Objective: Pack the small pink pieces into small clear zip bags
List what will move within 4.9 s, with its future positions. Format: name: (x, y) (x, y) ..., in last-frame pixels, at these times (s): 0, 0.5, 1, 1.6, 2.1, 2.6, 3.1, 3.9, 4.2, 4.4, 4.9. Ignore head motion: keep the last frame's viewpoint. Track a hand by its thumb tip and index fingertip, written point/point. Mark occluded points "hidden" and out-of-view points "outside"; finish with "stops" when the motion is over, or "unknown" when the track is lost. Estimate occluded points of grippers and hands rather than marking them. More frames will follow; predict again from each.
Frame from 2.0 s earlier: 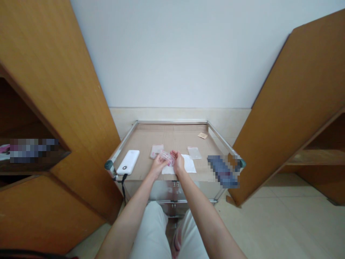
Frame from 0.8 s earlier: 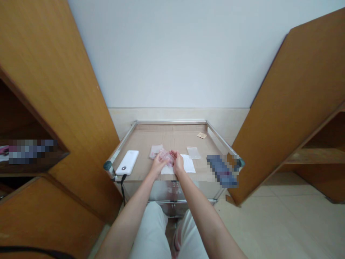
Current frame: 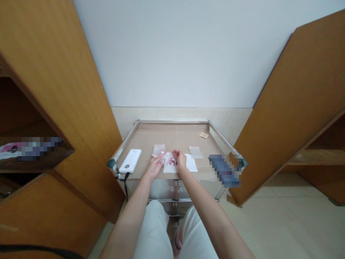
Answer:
small clear zip bag: (169, 158) (169, 158) (169, 158) (169, 162) (168, 166) (168, 166) (171, 167) (173, 164) (173, 166) (173, 167) (173, 171)
left hand: (162, 156)/(162, 152) (161, 156)/(161, 151) (160, 157)/(160, 150) (156, 156)/(161, 150) (157, 153)/(163, 154) (164, 158)/(162, 157) (167, 158)/(166, 160) (170, 160)/(170, 160) (169, 159)/(168, 161) (169, 159)/(168, 161) (171, 162)/(171, 163)
right hand: (179, 151)/(174, 151) (179, 152)/(174, 152) (172, 151)/(172, 155) (170, 154)/(171, 156) (169, 154)/(171, 158) (170, 155)/(172, 159) (175, 158)/(178, 163) (179, 155)/(180, 160) (177, 157)/(180, 162) (177, 157)/(179, 163) (174, 160)/(175, 165)

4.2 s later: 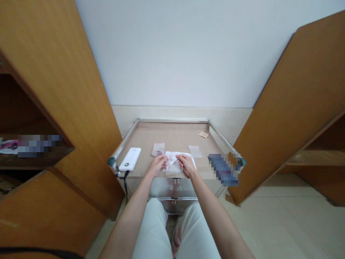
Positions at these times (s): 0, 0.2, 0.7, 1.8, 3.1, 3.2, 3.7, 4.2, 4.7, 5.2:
small clear zip bag: (172, 164) (172, 165) (172, 169) (171, 167) (179, 148) (185, 145) (194, 150) stops
left hand: (169, 157)/(168, 159) (168, 157)/(168, 160) (171, 160)/(170, 162) (169, 158)/(170, 159) (165, 155)/(166, 156) (165, 155)/(166, 157) (165, 156)/(167, 157) (165, 156)/(167, 157) (166, 157)/(166, 158) (160, 154)/(161, 151)
right hand: (177, 156)/(179, 161) (176, 156)/(179, 161) (173, 159)/(175, 163) (175, 157)/(179, 164) (187, 145)/(184, 146) (190, 143)/(189, 142) (195, 147)/(196, 145) (198, 149)/(197, 145) (181, 152)/(181, 150) (182, 154)/(181, 153)

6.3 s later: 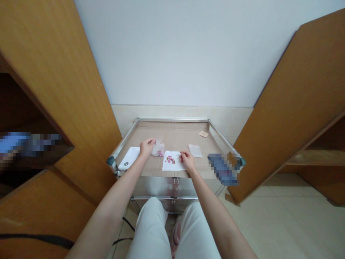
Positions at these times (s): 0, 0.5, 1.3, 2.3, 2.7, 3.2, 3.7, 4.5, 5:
small clear zip bag: (158, 147) (156, 151) (156, 157) (158, 159) stops
left hand: (155, 141)/(157, 140) (151, 148)/(151, 148) (149, 152)/(153, 152) (157, 155)/(159, 153) (159, 156)/(160, 156) (160, 157)/(159, 158) stops
right hand: (182, 154)/(180, 153) (182, 154)/(180, 153) (165, 157)/(165, 159) (159, 157)/(159, 158) (159, 159)/(159, 159) (160, 158)/(161, 160) (158, 157)/(161, 159) (159, 158)/(162, 157) (164, 154)/(167, 154)

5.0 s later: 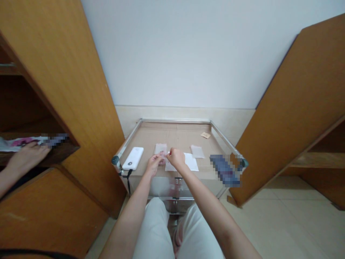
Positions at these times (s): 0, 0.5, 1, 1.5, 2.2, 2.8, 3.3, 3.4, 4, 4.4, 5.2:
left hand: (164, 157)/(162, 159) (164, 156)/(163, 158) (160, 154)/(161, 150) (158, 153)/(160, 152) (160, 152)/(160, 154) (164, 158)/(164, 154) (162, 161)/(165, 153) (162, 160)/(164, 151) (162, 159)/(161, 153) stops
right hand: (168, 154)/(170, 154) (169, 155)/(166, 157) (167, 156)/(168, 157) (169, 154)/(170, 155) (168, 158)/(165, 157) (164, 154)/(167, 157) (163, 156)/(166, 159) (163, 156)/(166, 159) (169, 154)/(170, 158) (184, 148)/(180, 145) (183, 150)/(176, 147)

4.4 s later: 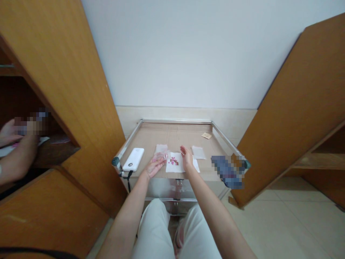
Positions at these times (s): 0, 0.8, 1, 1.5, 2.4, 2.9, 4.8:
small clear zip bag: (162, 157) (165, 156) (168, 156) (173, 157) (174, 155) stops
left hand: (162, 160)/(162, 155) (164, 160)/(163, 155) (166, 160)/(165, 154) (172, 160)/(170, 154) (177, 160)/(174, 154) (179, 159)/(177, 152) (181, 162)/(179, 152)

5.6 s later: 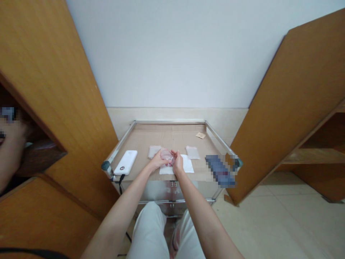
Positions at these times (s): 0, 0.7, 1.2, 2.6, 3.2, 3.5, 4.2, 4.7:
small clear zip bag: (167, 155) (166, 158) (165, 159) (166, 160) (165, 166) (164, 168) (166, 166) (167, 170)
left hand: (171, 162)/(169, 150) (160, 161)/(161, 155) (158, 161)/(158, 155) (151, 153)/(159, 154) (159, 160)/(159, 159) (160, 160)/(159, 159) (163, 162)/(163, 160) (162, 160)/(162, 162)
right hand: (178, 151)/(171, 151) (174, 151)/(170, 151) (169, 152)/(166, 153) (171, 153)/(170, 155) (165, 159)/(167, 158) (170, 159)/(172, 163) (172, 157)/(172, 161) (171, 159)/(173, 165)

